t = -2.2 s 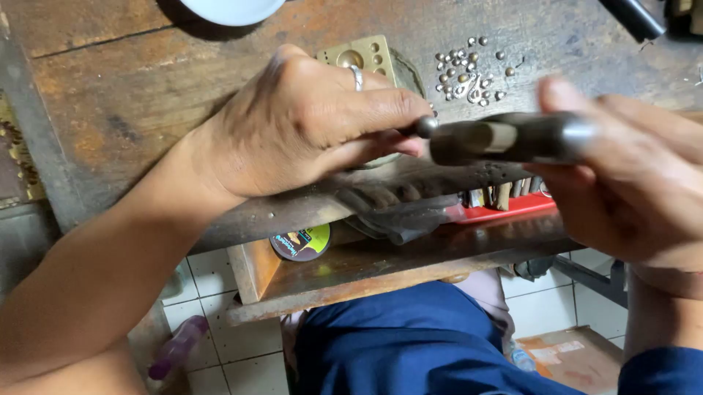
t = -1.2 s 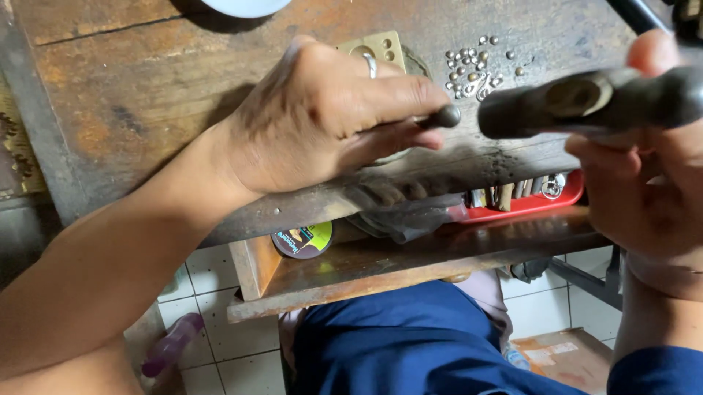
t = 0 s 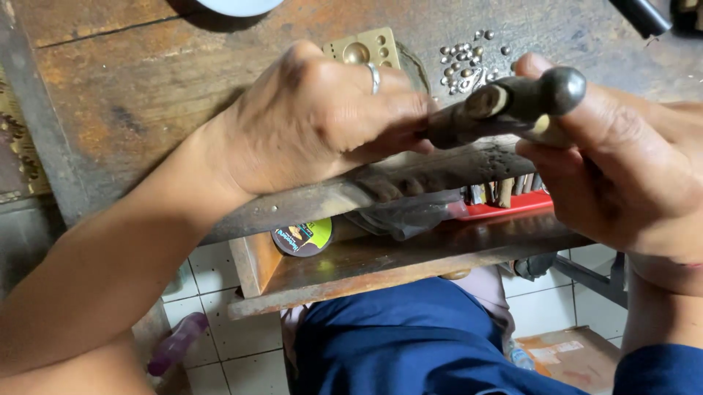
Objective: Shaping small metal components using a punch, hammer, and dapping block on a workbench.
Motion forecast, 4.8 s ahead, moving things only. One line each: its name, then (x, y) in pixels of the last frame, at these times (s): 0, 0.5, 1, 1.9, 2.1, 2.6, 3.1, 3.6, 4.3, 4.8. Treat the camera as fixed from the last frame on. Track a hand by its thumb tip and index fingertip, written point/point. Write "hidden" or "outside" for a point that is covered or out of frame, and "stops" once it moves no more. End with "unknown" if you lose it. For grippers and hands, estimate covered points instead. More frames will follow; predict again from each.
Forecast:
ball-peen hammer with wooden handle: (514, 110) (513, 109) (515, 114) (583, 91) (534, 101) (606, 135) (596, 120) (506, 119) (502, 121) (567, 130)
steel dapping punch: (420, 133) (416, 122) (421, 123) (428, 90) (428, 103) (433, 117) (434, 121) (422, 126) (417, 132) (425, 126)
left hand: (433, 135)/(448, 103) (432, 127)/(437, 107) (435, 127)/(448, 92) (433, 124)/(428, 81) (435, 130)/(432, 99) (432, 134)/(438, 101) (433, 138)/(440, 103) (428, 133)/(450, 108) (425, 138)/(437, 113) (425, 136)/(430, 115)
right hand: (560, 109)/(563, 67) (545, 125)/(541, 78) (558, 110)/(556, 62) (586, 109)/(602, 42) (555, 109)/(575, 50) (578, 142)/(587, 102) (624, 82)/(601, 117) (536, 130)/(542, 70) (539, 131)/(534, 77) (577, 128)/(604, 92)

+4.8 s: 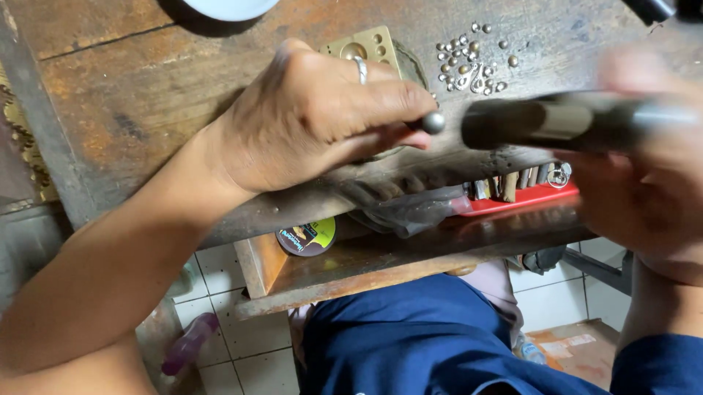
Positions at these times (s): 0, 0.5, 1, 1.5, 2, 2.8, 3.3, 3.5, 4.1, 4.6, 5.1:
ball-peen hammer with wooden handle: (571, 123) (570, 95) (586, 90) (604, 84) (507, 98) (517, 89) (508, 112) (510, 99) (500, 99) (491, 100) (487, 101)
steel dapping punch: (424, 124) (432, 100) (410, 88) (438, 132) (415, 115) (429, 115) hidden hidden hidden hidden hidden
left hand: (425, 135)/(429, 113) (434, 125)/(433, 84) (424, 126)/(399, 102) (445, 134)/(430, 124) (429, 128)/(437, 95) (448, 128)/(436, 98) (431, 128)/(447, 101) (440, 136)/(435, 98) (437, 145)/(427, 111) (435, 139)/(457, 79) (438, 144)/(454, 86)
right hand: (581, 121)/(608, 83) (582, 108)/(607, 37) (602, 98)/(636, 36) (613, 110)/(675, 27) (529, 113)/(540, 52) (545, 107)/(555, 34) (527, 120)/(541, 59) (526, 98)/(546, 47) (537, 133)/(544, 61) (545, 131)/(547, 58) (547, 129)/(544, 60)

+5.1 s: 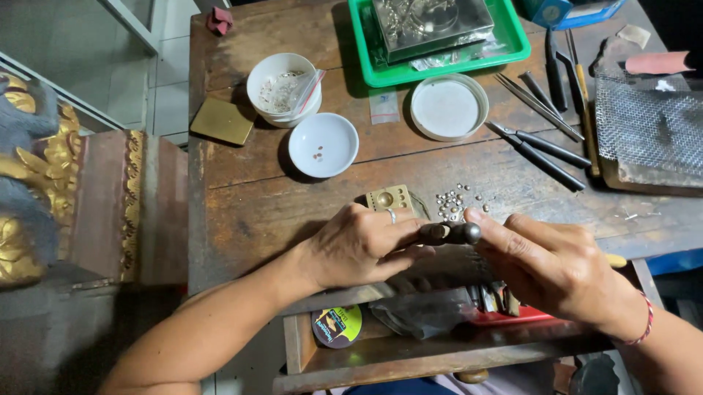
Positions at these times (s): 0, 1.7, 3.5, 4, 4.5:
ball-peen hammer with wooden handle: (455, 234) (507, 242) (563, 231) (478, 244) (488, 243)
left hand: (428, 254)/(434, 225) (426, 239)/(431, 222) (428, 237)/(425, 218) (421, 245)/(437, 225) (430, 247)/(439, 227)
right hand: (493, 252)/(477, 217) (545, 226)/(555, 254) (601, 269)/(595, 238) (504, 248)/(507, 242) (523, 244)/(517, 216)

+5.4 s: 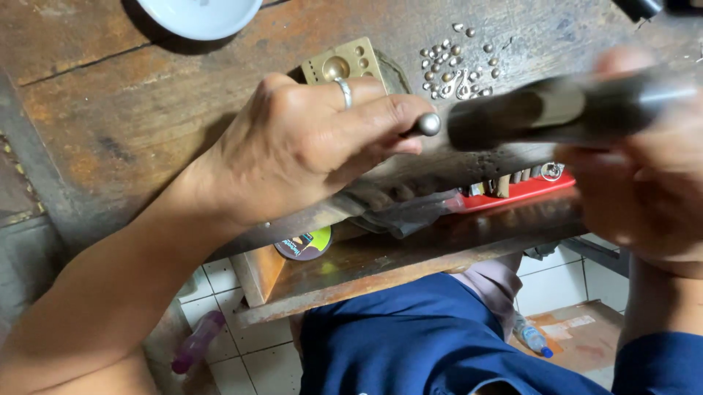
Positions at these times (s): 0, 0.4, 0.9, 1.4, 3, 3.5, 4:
ball-peen hammer with wooden handle: (566, 110) (486, 113) (572, 89) (589, 160) (488, 137) (624, 134) (579, 160)
steel dapping punch: (418, 127) (400, 135) (408, 95) (411, 129) (406, 129) (410, 121) (421, 120)
left hand: (419, 143)/(426, 105) (415, 145)/(432, 101) (414, 123)/(409, 89) (415, 135)/(416, 114) (406, 136)/(423, 109) (417, 139)/(420, 106) (425, 135)/(427, 102)
right hand: (580, 120)/(592, 131) (521, 128)/(520, 71) (593, 115)/(623, 46) (659, 197)/(659, 185) (524, 137)/(524, 101) (700, 103)/(664, 120) (599, 114)/(599, 159)

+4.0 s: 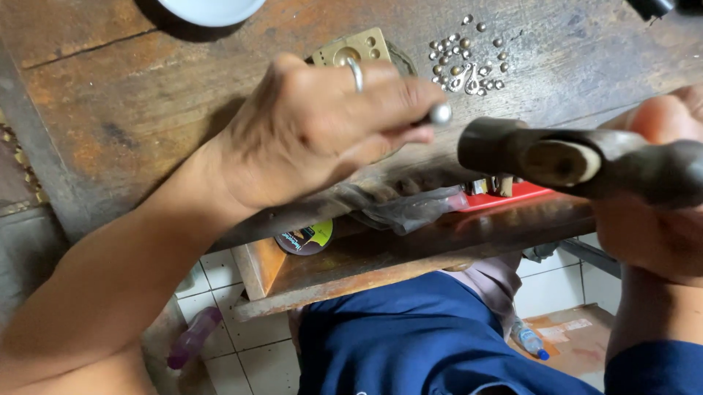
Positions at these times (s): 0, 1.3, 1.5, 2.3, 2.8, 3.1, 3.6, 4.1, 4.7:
ball-peen hammer with wooden handle: (584, 161) (587, 141) (524, 131) (569, 126) (590, 160) (595, 152) (497, 135) (484, 143) (657, 20)
steel dapping punch: (432, 115) (422, 121) (420, 129) (426, 107) (434, 137) (433, 132) (430, 129) (427, 126) (385, 137)
left hand: (435, 130)/(438, 97) (417, 136)/(423, 102) (422, 136)/(421, 110) (430, 128)/(428, 89) (431, 137)/(435, 120) (426, 134)/(441, 114) (421, 133)/(450, 107) (414, 137)/(436, 103) (344, 127)/(384, 119)
right hand: (606, 116)/(605, 161) (619, 133)/(628, 135) (599, 118)/(625, 162) (614, 120)/(630, 127) (666, 173)/(677, 167) (621, 136)/(653, 157) (527, 140)/(533, 95) (516, 138)/(520, 102) (644, 31)/outside

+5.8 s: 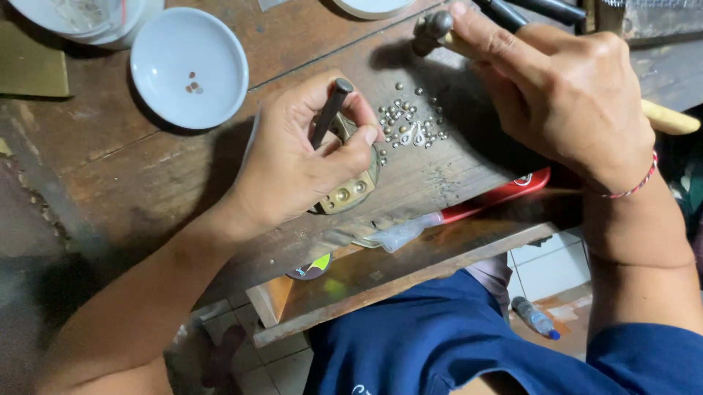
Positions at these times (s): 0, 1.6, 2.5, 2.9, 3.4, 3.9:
ball-peen hammer with wooden handle: (461, 42) (456, 46) (455, 34) (454, 36) (446, 26) (462, 36)
steel dapping punch: (328, 114) (371, 141) (158, 96) (149, 93) (129, 113) (117, 113)
left hand: (373, 130)/(364, 135) (400, 138)/(410, 127) (157, 101)/(174, 67) (152, 103)/(165, 54) (118, 102)/(146, 56) (122, 105)/(157, 69)
right hand: (487, 55)/(456, 10) (482, 63)/(479, 52) (476, 58)/(447, 8) (479, 71)/(450, 11) (473, 63)/outside (482, 59)/(454, 4)

